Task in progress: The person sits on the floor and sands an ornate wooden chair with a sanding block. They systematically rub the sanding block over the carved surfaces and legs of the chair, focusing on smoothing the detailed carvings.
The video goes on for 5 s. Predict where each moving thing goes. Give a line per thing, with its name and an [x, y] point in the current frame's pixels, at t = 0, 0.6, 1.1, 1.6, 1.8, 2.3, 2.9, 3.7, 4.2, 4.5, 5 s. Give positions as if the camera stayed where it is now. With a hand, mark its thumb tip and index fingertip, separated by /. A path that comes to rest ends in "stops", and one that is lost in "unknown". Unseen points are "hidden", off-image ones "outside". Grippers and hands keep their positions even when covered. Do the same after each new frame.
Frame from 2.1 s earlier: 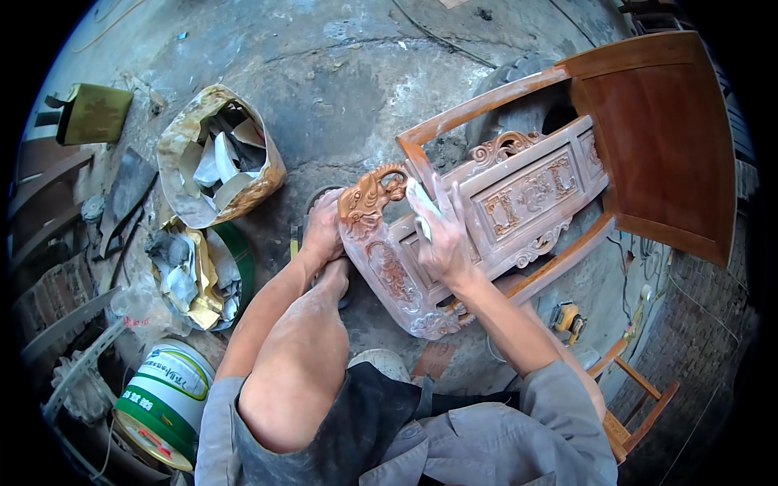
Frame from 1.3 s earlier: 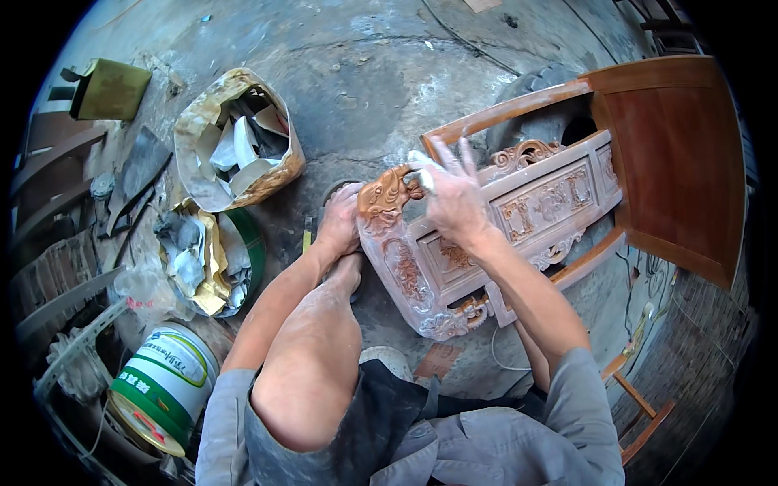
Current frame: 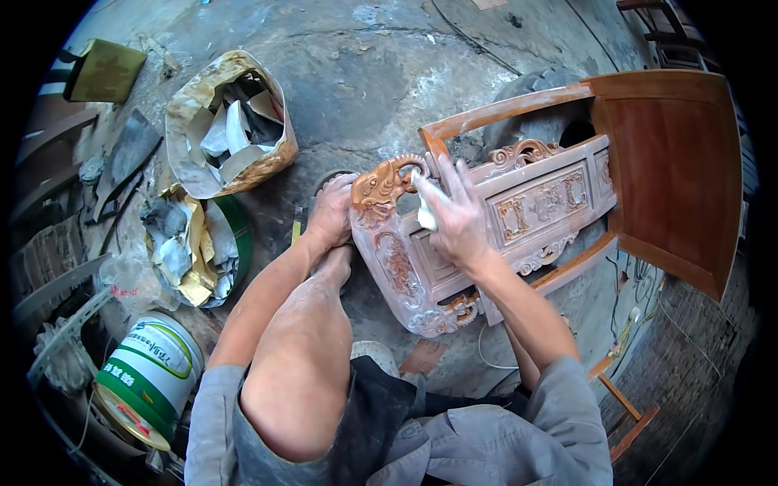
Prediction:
folded white sandpaper pad: [424, 204] [433, 195] [417, 193] [404, 216] [400, 215] [390, 180] [396, 194] [393, 231] [408, 225] [415, 230] [355, 222]
right hand: [436, 209]/[418, 176] [443, 197]/[420, 169] [419, 198]/[414, 165] [405, 225]/[406, 185] [400, 223]/[400, 187] [394, 194]/[395, 153] [396, 205]/[405, 171] [401, 239]/[387, 206] [416, 230]/[397, 200] [415, 235]/[393, 210] [360, 234]/[363, 192]

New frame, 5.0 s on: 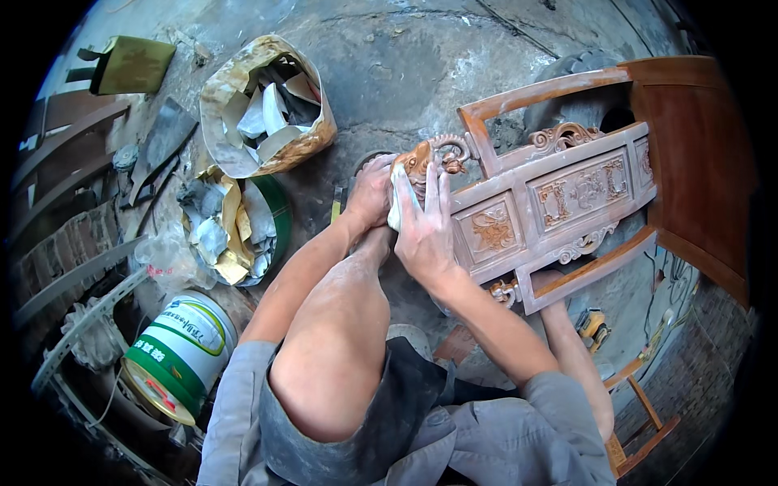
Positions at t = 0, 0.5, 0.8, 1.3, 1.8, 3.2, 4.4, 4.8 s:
folded white sandpaper pad: [396, 203] [408, 162] [401, 171] [408, 162] [420, 177] [457, 148] [457, 121] [486, 157]
right hand: [402, 215]/[404, 173] [409, 173]/[404, 139] [407, 187]/[396, 156] [412, 180]/[402, 149] [404, 193]/[424, 156] [454, 165]/[458, 132] [453, 145]/[461, 108] [476, 177]/[487, 141]

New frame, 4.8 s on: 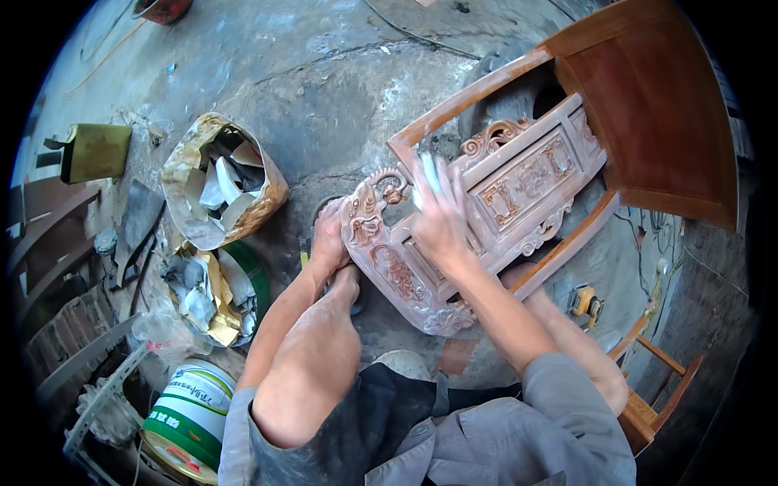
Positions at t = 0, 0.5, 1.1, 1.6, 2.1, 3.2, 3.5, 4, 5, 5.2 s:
folded white sandpaper pad: [424, 177] [437, 209] [428, 203] [414, 192] [476, 101] [438, 132] [438, 126] [462, 110] [540, 54] [544, 62]
right hand: [420, 199]/[421, 163] [443, 226]/[431, 179] [442, 210]/[414, 187] [420, 194]/[397, 182] [464, 120]/[456, 91] [426, 154]/[428, 127] [433, 145]/[440, 119] [469, 129]/[459, 102] [542, 56]/[536, 47] [541, 58]/[535, 51]

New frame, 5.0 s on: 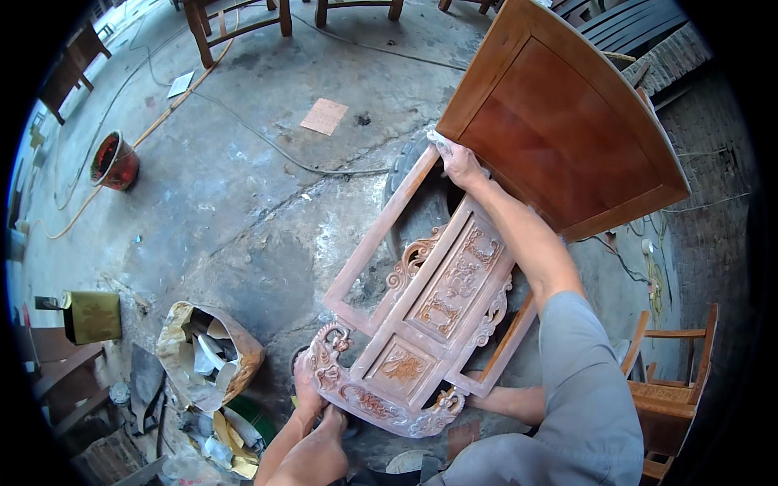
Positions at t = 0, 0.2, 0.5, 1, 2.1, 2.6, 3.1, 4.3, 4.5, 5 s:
folded white sandpaper pad: [439, 142] [445, 148] [450, 158] [443, 150] [442, 150] [446, 147] [449, 152] [442, 153] [382, 215] [394, 222]
right hand: [440, 145]/[434, 137] [440, 148]/[434, 141] [445, 154]/[441, 141] [443, 166]/[437, 154] [440, 152]/[436, 143] [447, 152]/[442, 143] [442, 165]/[439, 151] [426, 171]/[422, 158] [404, 207]/[394, 186] [396, 233]/[384, 208]

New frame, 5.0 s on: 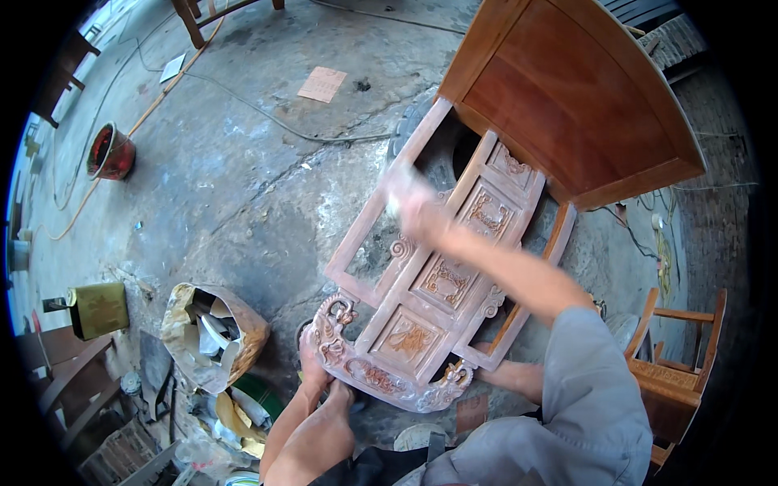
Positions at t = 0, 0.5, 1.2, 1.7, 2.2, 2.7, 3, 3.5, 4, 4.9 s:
folded white sandpaper pad: [399, 188] [448, 123] [422, 171] [385, 190] [334, 278] [358, 236] [451, 272] [438, 349] [349, 260] [361, 248]
left hand: [339, 335]/[334, 325] [347, 329]/[346, 317] [342, 333]/[338, 319] [334, 330]/[331, 319] [336, 333]/[328, 321] [331, 345]/[327, 332] [289, 345]/[290, 331] [415, 350]/[429, 329] [334, 272]/[338, 229] [348, 249]/[355, 216]
right hand: [402, 199]/[388, 173] [433, 137]/[436, 117] [405, 213]/[392, 200] [388, 206]/[381, 181] [349, 264]/[333, 245] [369, 247]/[355, 237] [456, 267]/[442, 269] [469, 326]/[469, 312] [543, 215]/[558, 196] [540, 221]/[539, 211]

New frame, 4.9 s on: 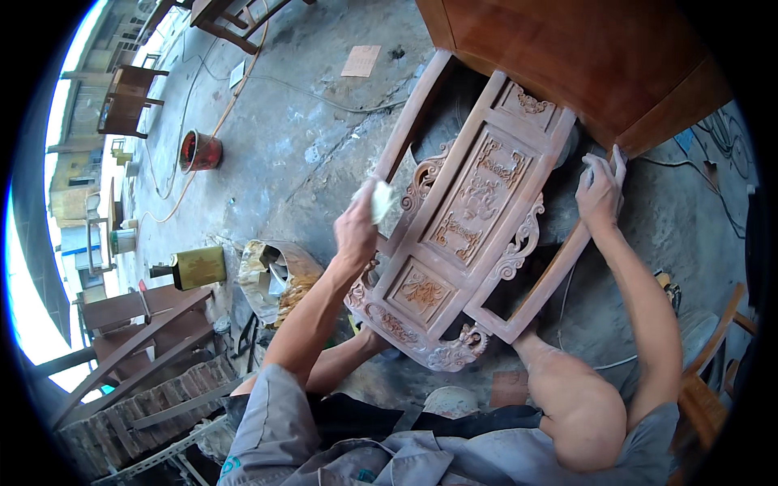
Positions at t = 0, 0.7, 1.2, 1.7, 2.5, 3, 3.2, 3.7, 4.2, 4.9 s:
folded white sandpaper pad: [384, 205] [414, 205] [432, 212] [426, 209] [428, 184] [412, 195] [417, 206] [413, 189] [418, 184] [475, 189]
left hand: [373, 207]/[375, 177] [411, 221]/[395, 183] [420, 217]/[423, 177] [415, 212]/[419, 173] [422, 202]/[423, 162] [409, 208]/[417, 175] [417, 213]/[420, 178] [400, 206]/[420, 174] [407, 199]/[423, 169] [459, 205]/[473, 162]

